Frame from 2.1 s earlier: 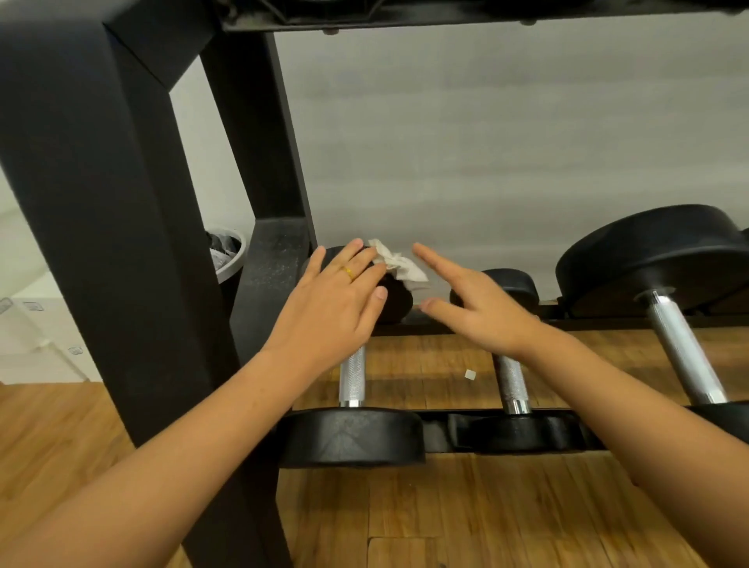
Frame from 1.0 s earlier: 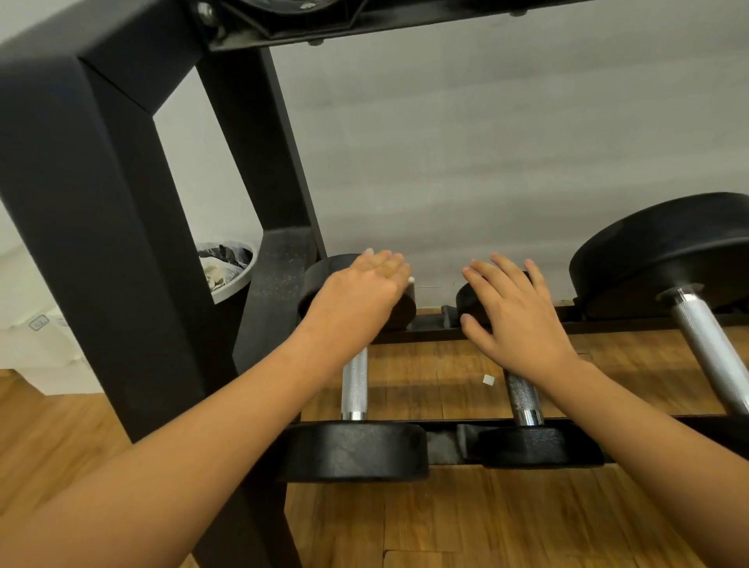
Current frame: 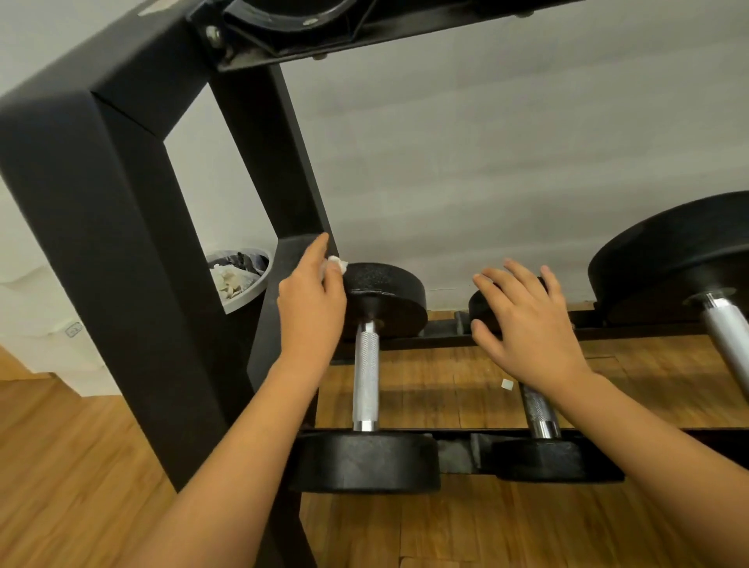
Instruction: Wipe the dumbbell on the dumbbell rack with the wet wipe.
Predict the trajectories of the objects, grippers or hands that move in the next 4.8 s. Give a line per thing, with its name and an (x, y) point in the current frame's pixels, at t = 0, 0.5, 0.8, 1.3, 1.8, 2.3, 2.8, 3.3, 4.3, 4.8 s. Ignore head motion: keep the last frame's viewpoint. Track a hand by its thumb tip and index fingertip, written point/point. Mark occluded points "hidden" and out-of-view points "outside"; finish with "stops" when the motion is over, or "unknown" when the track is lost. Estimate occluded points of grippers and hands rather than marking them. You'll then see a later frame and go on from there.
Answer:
white wet wipe: (337, 263) (318, 291) (315, 290) (329, 356) (349, 358) (351, 353) (353, 343) (344, 410) (358, 343) (349, 399)
left hand: (332, 260)/(326, 236) (311, 292)/(315, 275) (310, 291)/(310, 274) (320, 337)/(325, 332) (354, 350)/(358, 345) (357, 341)/(360, 334) (354, 338)/(357, 330) (354, 404)/(357, 394) (358, 340)/(364, 325) (356, 390)/(360, 375)

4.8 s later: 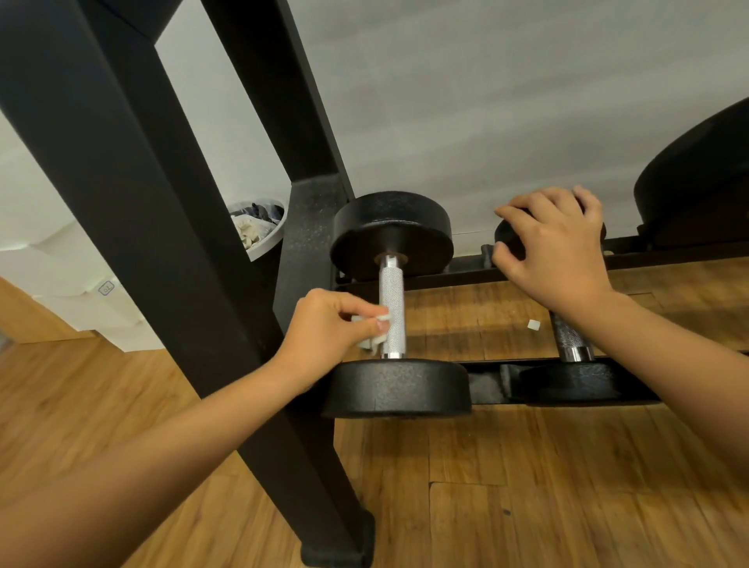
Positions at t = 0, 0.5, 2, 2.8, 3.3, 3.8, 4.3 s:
white wet wipe: (374, 331) (386, 337) (394, 323) (411, 271) (417, 325) stops
left hand: (381, 323)/(384, 308) (396, 329)/(396, 317) (403, 315)/(406, 302) (402, 273)/(413, 260) (397, 331)/(427, 318) (385, 317)/(427, 311) (387, 322)/(427, 308)
right hand: (500, 238)/(505, 208) (500, 238)/(505, 207) (501, 239)/(506, 209) (520, 279)/(509, 211) (521, 279)/(507, 214) (526, 276)/(508, 218) (540, 314)/(512, 273)

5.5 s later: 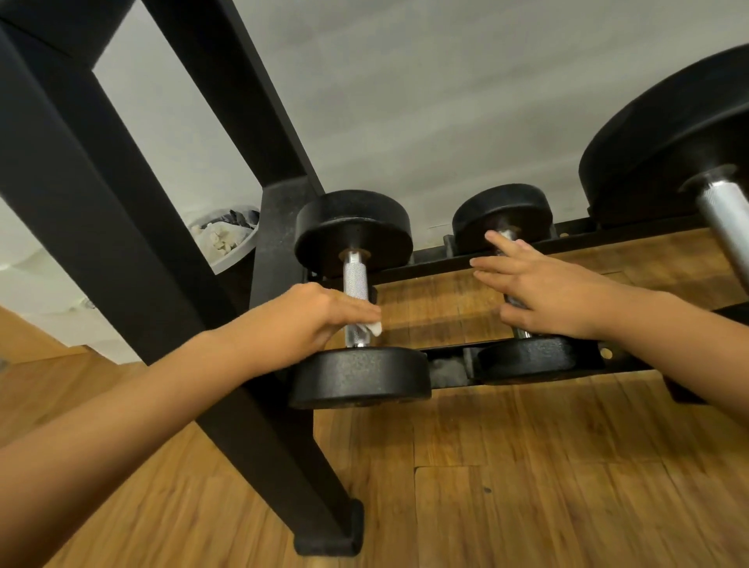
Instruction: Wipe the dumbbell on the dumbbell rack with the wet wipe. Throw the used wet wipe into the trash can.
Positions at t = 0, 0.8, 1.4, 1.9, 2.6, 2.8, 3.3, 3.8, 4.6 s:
white wet wipe: (372, 327) (400, 350) (359, 369) (350, 352) (408, 364) (369, 371) (355, 385) (377, 410) (383, 399)
left hand: (344, 325)/(380, 308) (418, 425)/(424, 370) (340, 441)/(340, 360) (359, 435)/(340, 346) (373, 399)/(395, 360) (339, 404)/(356, 368) (320, 415)/(363, 367) (323, 416)/(373, 368) (338, 404)/(380, 360)
right hand: (490, 300)/(467, 263) (492, 305)/(469, 267) (491, 306)/(468, 268) (490, 308)/(468, 272) (493, 308)/(469, 273) (494, 310)/(468, 273) (471, 318)/(446, 283) (464, 351)/(454, 319) (525, 405)/(492, 349)

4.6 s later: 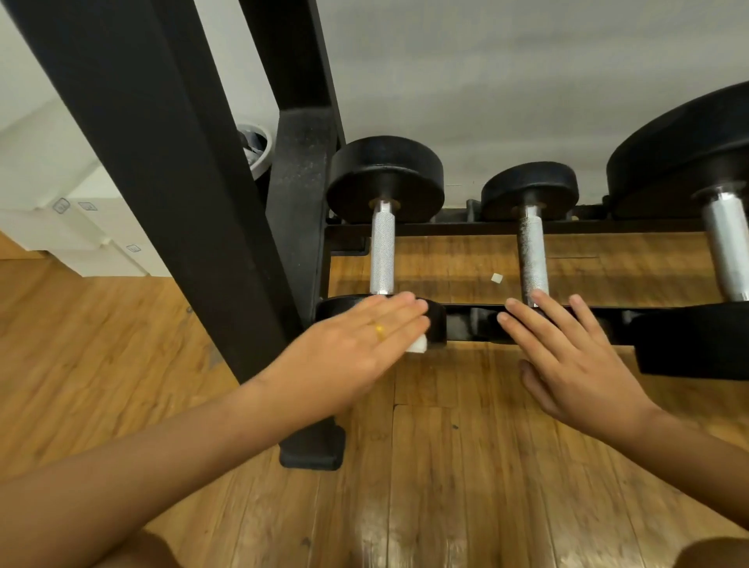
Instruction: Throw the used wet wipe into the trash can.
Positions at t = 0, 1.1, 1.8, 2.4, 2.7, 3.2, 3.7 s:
white wet wipe: (417, 343) outside hidden outside hidden hidden hidden
left hand: (372, 344)/(418, 310) outside unknown
right hand: (526, 362)/(507, 312) outside unknown

